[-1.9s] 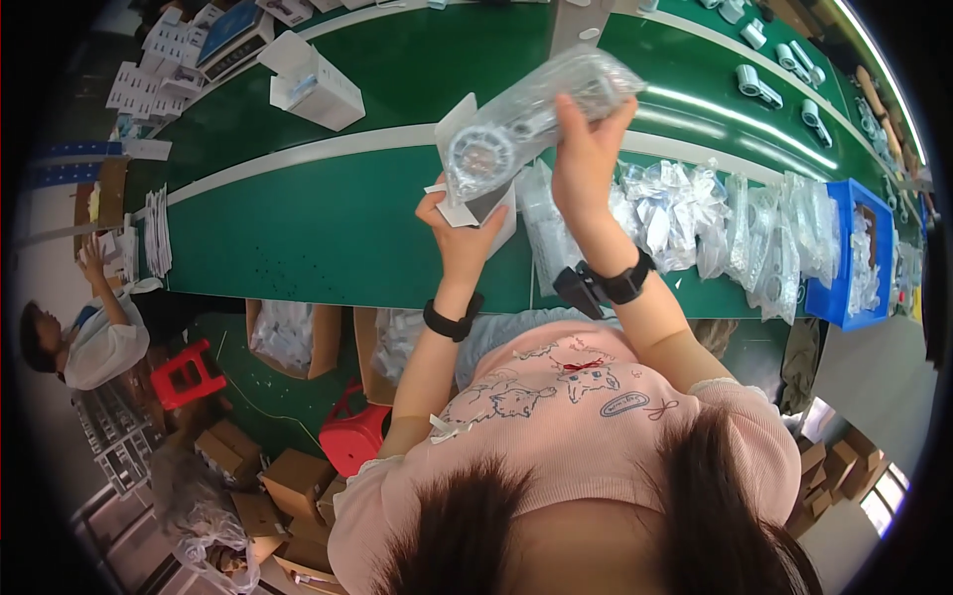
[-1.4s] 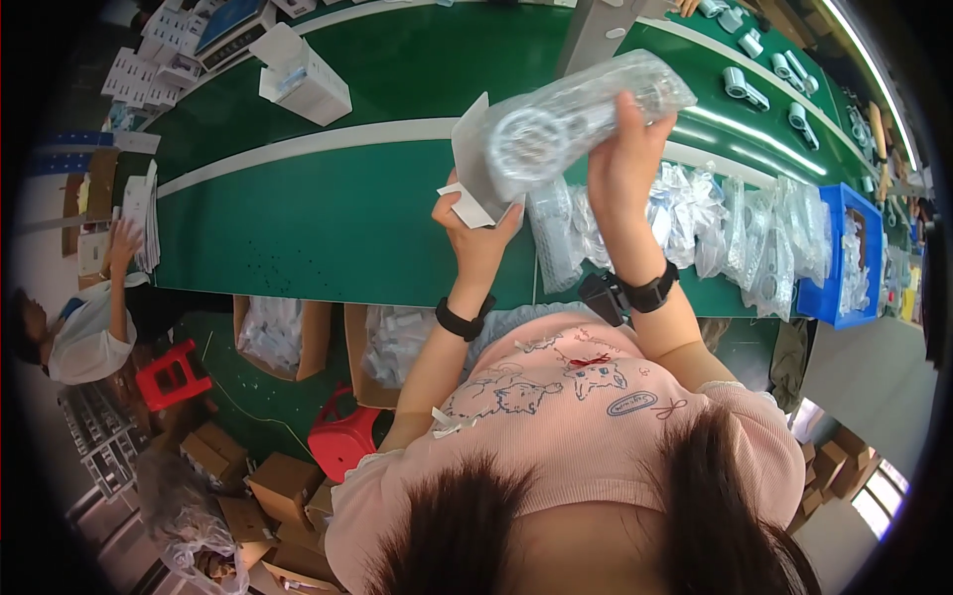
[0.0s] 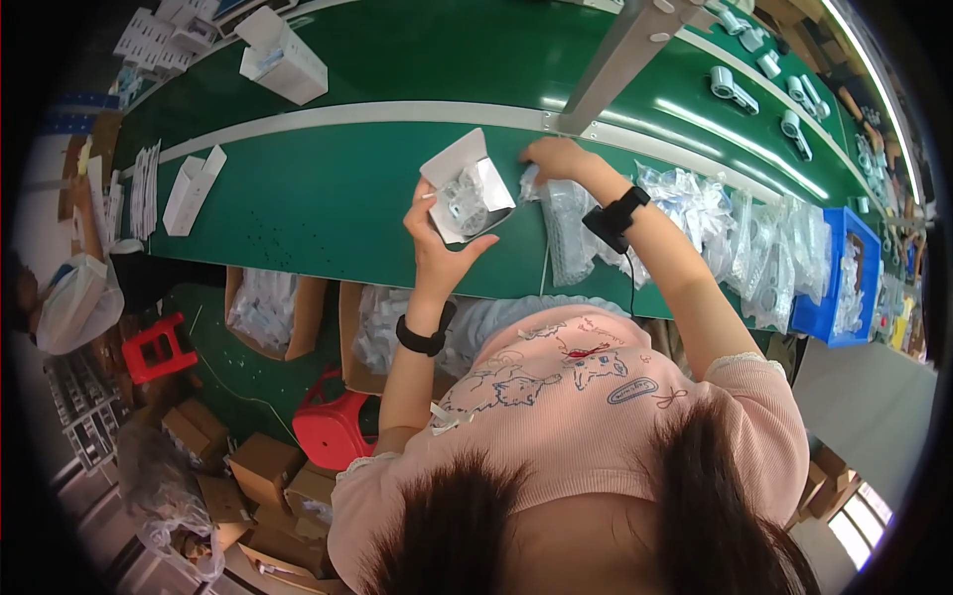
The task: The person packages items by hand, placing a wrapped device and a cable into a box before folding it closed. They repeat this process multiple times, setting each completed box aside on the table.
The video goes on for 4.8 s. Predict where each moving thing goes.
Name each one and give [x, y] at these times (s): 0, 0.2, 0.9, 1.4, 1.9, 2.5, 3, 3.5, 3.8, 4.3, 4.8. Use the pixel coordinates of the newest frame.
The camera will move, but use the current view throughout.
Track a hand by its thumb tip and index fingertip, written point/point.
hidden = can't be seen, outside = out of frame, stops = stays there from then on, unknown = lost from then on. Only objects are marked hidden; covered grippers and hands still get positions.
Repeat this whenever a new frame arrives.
white cardboard box: [468, 189] [473, 188] [473, 190] [467, 187] [465, 188] [429, 6] [393, 8] stops
white cardboard box: [194, 190] [194, 190] [194, 190] [194, 190] [194, 190] [184, 202] [374, 109] [402, 78] [382, 77] [406, 98] [429, 143]
bubble-wrapped handheld fan: [466, 201] [467, 199] [470, 194] [465, 188] [458, 184] [426, 1] outside outside outside outside hidden
bubble-wrapped handheld fan: hidden hidden hidden hidden [546, 5] [546, 5] [546, 5] [546, 5] [546, 43] [498, 42] [477, 65]
small bagged cable: [532, 181] [530, 183] [510, 208] [466, 229] hidden hidden hidden hidden hidden hidden hidden
left hand: [491, 232]/[439, 201] [478, 222]/[454, 205] [455, 204]/[440, 201] [452, 198]/[440, 196] [291, 165]/[270, 153] [216, 197]/[203, 181] [393, 159]/[382, 142] [392, 132]/[354, 75] [393, 121]/[343, 88] [430, 155]/[390, 114] [464, 174]/[392, 145]
right hand: [538, 172]/[525, 157] [542, 176]/[530, 163] [539, 208]/[504, 201] [497, 225]/[477, 218] [493, 230]/[484, 143] [420, 38]/outside [414, 193]/[407, 103] [440, 134]/[425, 109] [538, 14]/[577, 11] [504, 22]/[543, 10] [497, 53]/[534, 41]

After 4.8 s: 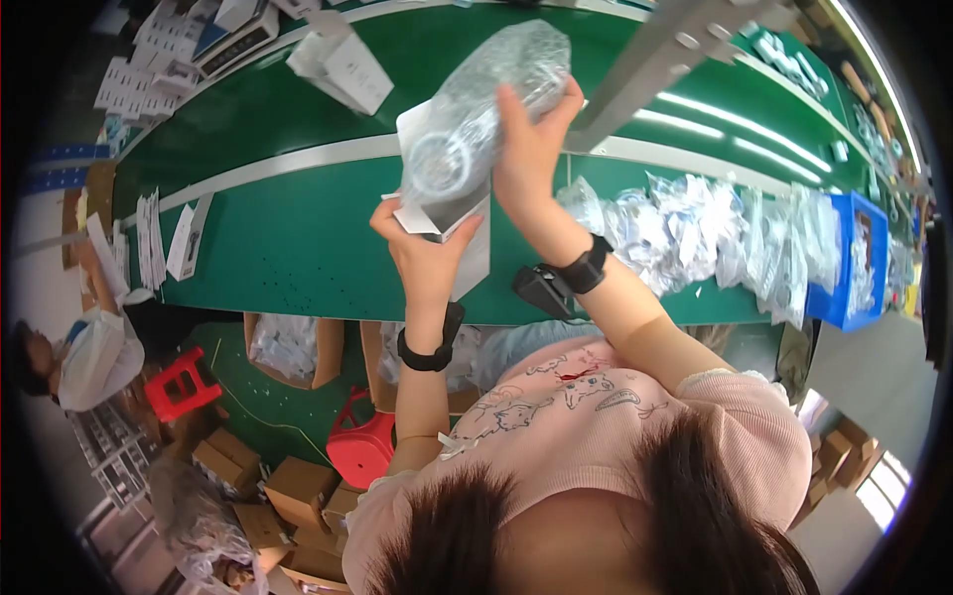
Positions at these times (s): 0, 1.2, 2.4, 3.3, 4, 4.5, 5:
white cardboard box: [444, 201] [507, 219] [484, 129] [421, 38] stops
white cardboard box: [188, 238] [188, 238] [188, 238] [225, 193] [643, 215] [568, 212] [556, 194]
bubble-wrapped handheld fan: [484, 112] [515, 222] [480, 129] [434, 32] hidden hidden hidden
bubble-wrapped handheld fan: hidden hidden hidden hidden [816, 276] [792, 262] [818, 262]
small bagged cable: hidden [646, 185] [487, 146] hidden hidden hidden hidden
left hand: [480, 218]/[403, 197] [494, 242]/[482, 229] [385, 189]/[364, 180] [211, 217]/[207, 209] [582, 243]/[551, 167] [540, 233]/[501, 182] [553, 226]/[511, 183]
right hand: [502, 93]/[537, 72] [652, 172]/[652, 160] [487, 186]/[500, 95] [433, 112]/[473, 56] [600, 283]/[620, 181] [780, 256]/[793, 248] [817, 253]/[839, 222]

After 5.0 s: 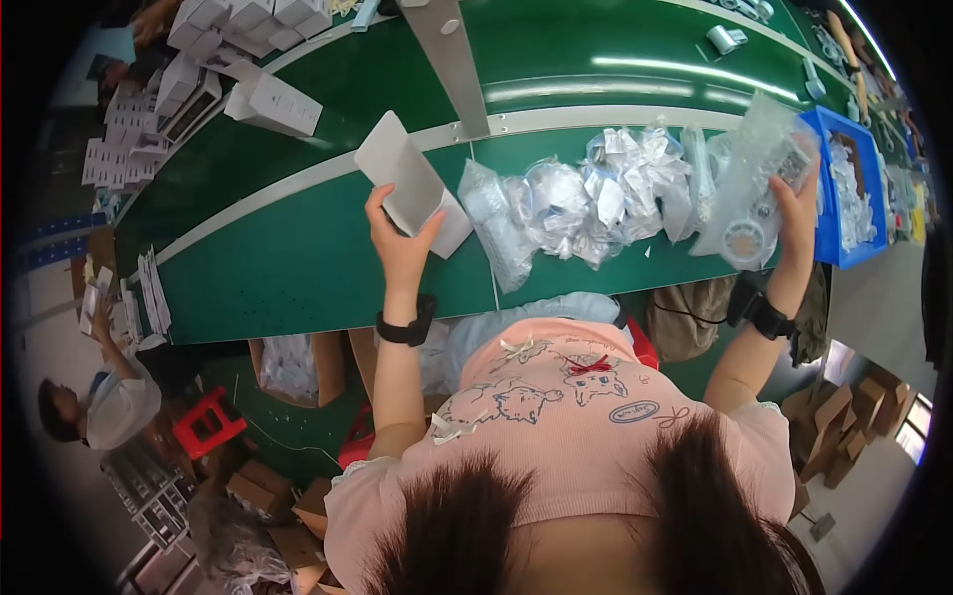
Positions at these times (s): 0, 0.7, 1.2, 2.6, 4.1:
white cardboard box: [412, 186] [392, 201] [411, 236] [397, 258] [290, 131]
bubble-wrapped handheld fan: [759, 181] [359, 175] [378, 203] [408, 268] [285, 136]
small bagged cable: hidden hidden hidden [608, 145] [362, 127]
left hand: [443, 215]/[392, 185] [448, 198]/[382, 201] [470, 241]/[407, 238] [444, 267]/[433, 262] [247, 219]/[226, 214]
right hand: [769, 175]/[792, 134] [428, 167]/[459, 128] [441, 199]/[446, 156] [616, 152]/[613, 134] [347, 173]/[364, 97]

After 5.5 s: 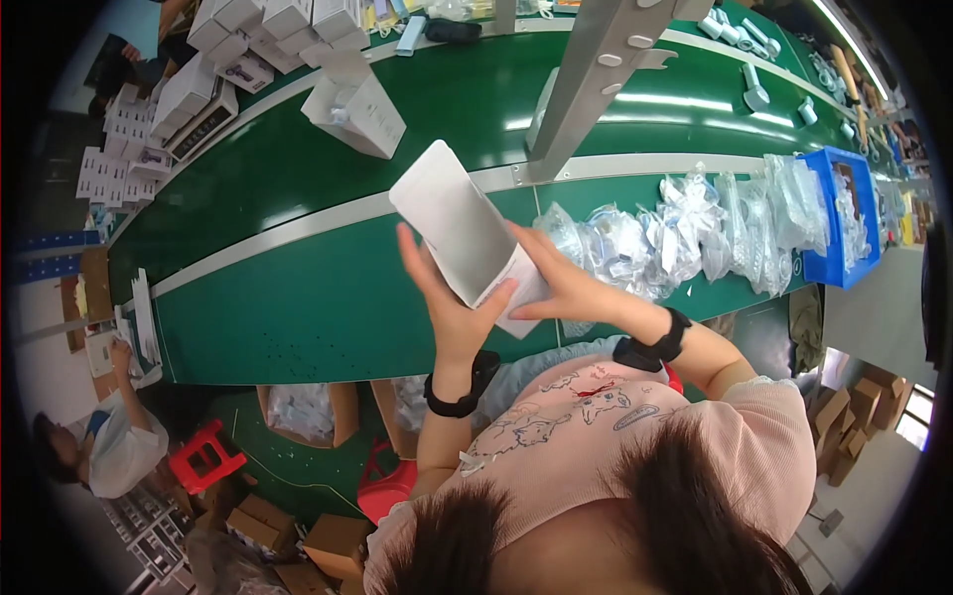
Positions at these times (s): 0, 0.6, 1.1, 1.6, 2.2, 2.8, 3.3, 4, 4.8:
white cardboard box: [474, 245] [496, 251] [518, 213] [515, 233] [488, 263] [500, 269] [501, 271] [496, 275] [504, 271]
bubble-wrapped handheld fan: [545, 107] [535, 123] [646, 170] [578, 194] [514, 292] [520, 304] [517, 310] [531, 296] [523, 298]
small bagged cable: hidden hidden hidden hidden hidden [625, 218] [548, 223] [541, 197] [570, 212]
left hand: [515, 289]/[415, 225] [528, 274]/[485, 232] [553, 252]/[503, 230] [560, 263]/[511, 251] [534, 299]/[476, 288] [525, 313]/[497, 294] [521, 315]/[496, 300] [517, 309]/[506, 292] [508, 303]/[491, 307]
right hand: [516, 302]/[515, 212] [562, 105]/[571, 95] [694, 155]/[674, 143] [582, 184]/[620, 153] [609, 236]/[615, 193] [650, 223]/[641, 210] [555, 256]/[535, 243] [570, 195]/[566, 175] [576, 209]/[575, 197]

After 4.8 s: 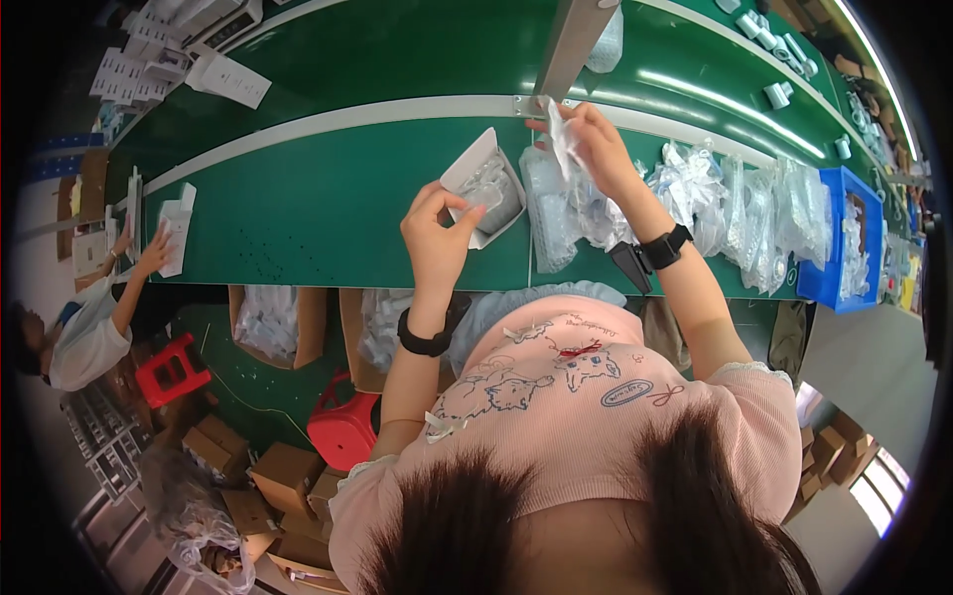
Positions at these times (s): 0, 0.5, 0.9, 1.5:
small bagged cable: [560, 137] [480, 221] [495, 221] hidden
right hand: [565, 132]/[567, 122] [500, 235]/[494, 225] [520, 214]/[503, 199] [512, 258]/[493, 214]

